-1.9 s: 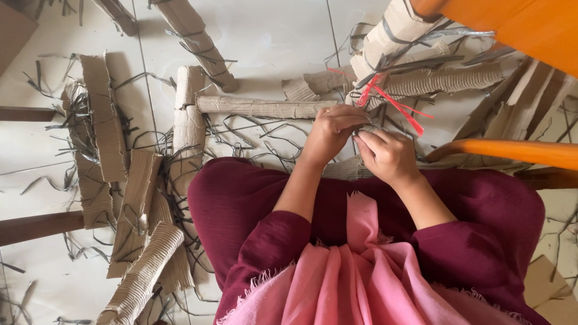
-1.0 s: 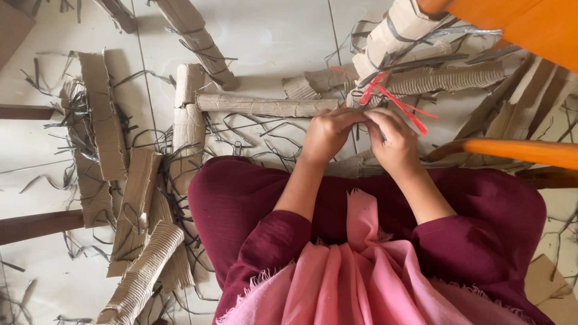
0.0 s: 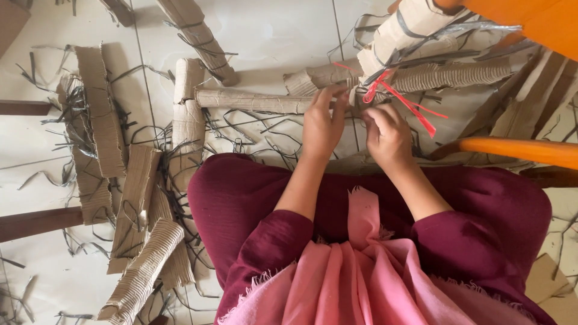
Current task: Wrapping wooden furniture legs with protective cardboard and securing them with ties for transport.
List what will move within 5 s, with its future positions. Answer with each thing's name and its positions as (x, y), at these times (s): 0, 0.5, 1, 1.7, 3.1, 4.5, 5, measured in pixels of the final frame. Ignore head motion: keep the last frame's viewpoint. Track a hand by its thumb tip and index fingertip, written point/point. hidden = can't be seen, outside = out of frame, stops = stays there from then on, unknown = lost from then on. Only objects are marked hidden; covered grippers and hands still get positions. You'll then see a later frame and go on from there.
left hand: (344, 96)/(345, 87) (359, 119)/(357, 115) (335, 97)/(343, 98) (325, 89)/(333, 93) (362, 108)/(360, 100) (357, 106)/(354, 104) (359, 106)/(361, 104)
right hand: (367, 113)/(363, 113) (363, 121)/(362, 116) (386, 95)/(388, 96) (379, 95)/(384, 94) (360, 105)/(360, 103) (368, 103)/(379, 93) (369, 106)/(387, 86)

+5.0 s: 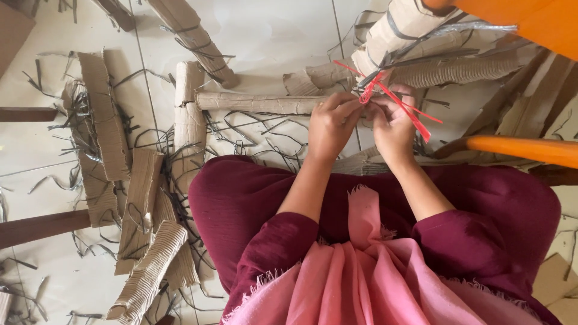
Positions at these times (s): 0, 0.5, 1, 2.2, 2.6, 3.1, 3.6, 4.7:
long cardboard strip: (366, 164) (366, 164) (366, 164) (366, 164) (366, 164) (366, 164) (457, 189) (494, 171)
dark grey plastic tie: (364, 103) (371, 103) (399, 100) (425, 46) stops
dark grey plastic tie: hidden hidden hidden (366, 145) (359, 124) (369, 105) (452, 225) (514, 111)
left hand: (360, 105)/(363, 104) (363, 104)/(359, 101) (344, 106)/(342, 96) (377, 148)/(378, 152) (380, 166)/(374, 162) (367, 152)/(354, 142) (404, 169)/(408, 149) (382, 56)/(376, 53)
right hand: (371, 106)/(390, 85) (368, 107)/(373, 101) (408, 110)/(417, 92) (381, 154)/(382, 151) (369, 131)/(361, 129) (374, 123)/(369, 115) (452, 198)/(463, 187) (510, 130)/(527, 113)

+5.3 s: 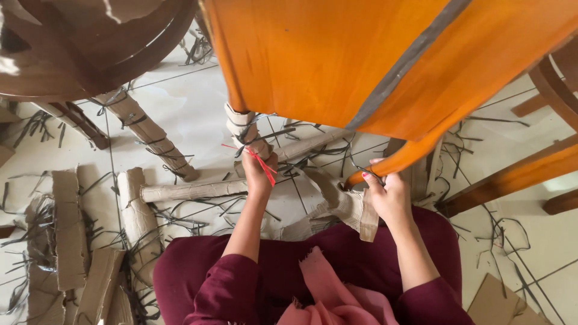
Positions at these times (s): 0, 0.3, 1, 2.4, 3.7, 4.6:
long cardboard strip: (348, 206) (354, 200) (416, 186) (420, 157) (412, 155) (430, 155)
dark grey plastic tie: (368, 172) (368, 167) hidden hidden (414, 161) (447, 177)
left hand: (272, 158)/(265, 147) (273, 160)/(265, 148) (380, 217)/(356, 182) (390, 151)/(380, 136) (416, 178)/(425, 184) (411, 178)/(424, 165)
right hand: (364, 176)/(368, 164) (362, 171)/(368, 161) (420, 181)/(435, 173) (401, 159)/(408, 148) (394, 139)/(422, 118) (442, 169)/(435, 170)

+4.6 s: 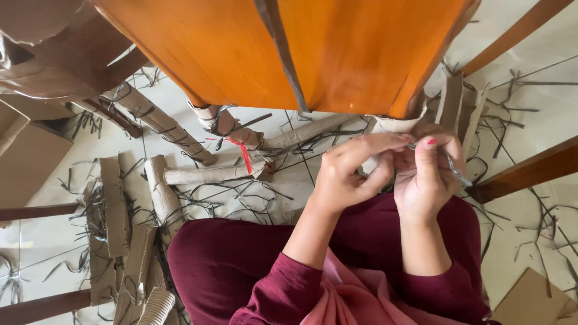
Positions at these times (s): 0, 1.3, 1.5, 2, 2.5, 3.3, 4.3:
dark grey plastic tie: (433, 153) (416, 145) (404, 158) (400, 174) (398, 155) (404, 146) (397, 134)
left hand: (390, 158)/(400, 142) (392, 153)/(409, 138) (390, 163)/(406, 142) (400, 164)/(410, 160) (402, 165)/(402, 153) (384, 152)/(377, 150) (374, 144)/(360, 146)
right hand: (429, 144)/(423, 146) (412, 160)/(408, 157) (411, 148)/(421, 144) (409, 149)/(416, 144) (414, 162)/(412, 143) (436, 142)/(430, 143) (415, 125)/(414, 131)

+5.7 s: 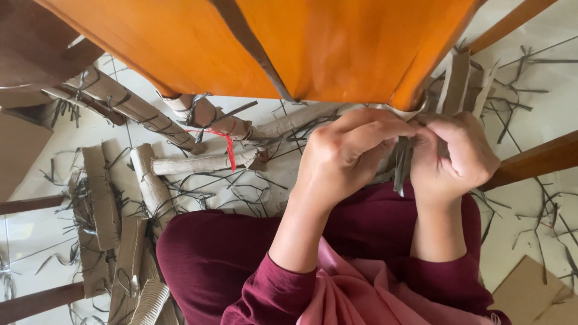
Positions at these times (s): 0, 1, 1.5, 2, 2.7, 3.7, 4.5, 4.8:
dark grey plastic tie: (404, 144) (411, 137) (411, 134) (408, 140) (406, 134) (418, 134) (406, 130) (406, 130)
left hand: (392, 142)/(412, 125) (384, 144)/(409, 125) (396, 134)/(407, 116) (375, 152)/(371, 113) (389, 151)/(342, 106) (387, 135)/(368, 125) (318, 204)/(318, 200) (327, 223)/(327, 219)
right hand: (412, 113)/(426, 119) (399, 150)/(446, 126) (411, 128)/(422, 133) (399, 146)/(408, 134) (415, 139)/(410, 135) (427, 131)/(434, 134) (324, 186)/(328, 182) (303, 190)/(304, 188)

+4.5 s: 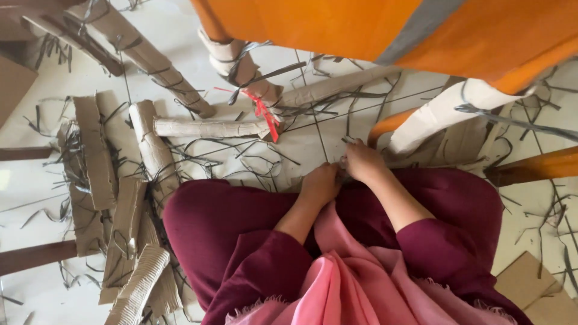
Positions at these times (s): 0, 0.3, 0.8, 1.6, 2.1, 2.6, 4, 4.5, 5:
dark grey plastic tie: hidden hidden hidden (338, 128) (374, 161) (517, 128) (415, 90) (408, 77) (396, 96)
left hand: (338, 179)/(336, 174) (341, 199)/(341, 195) (350, 208)/(350, 202) (326, 160)/(333, 130) (363, 160)/(371, 168) (443, 143)/(418, 101) (423, 97)/(419, 86) (421, 107)/(418, 82) (417, 99)/(426, 99)
right hand: (346, 161)/(350, 157) (323, 163)/(324, 161) (324, 158)/(328, 147) (328, 169)/(329, 157) (387, 177)/(382, 174) (547, 147)/(547, 145) (419, 108)/(443, 95) (431, 87)/(444, 86) (440, 84)/(449, 80)

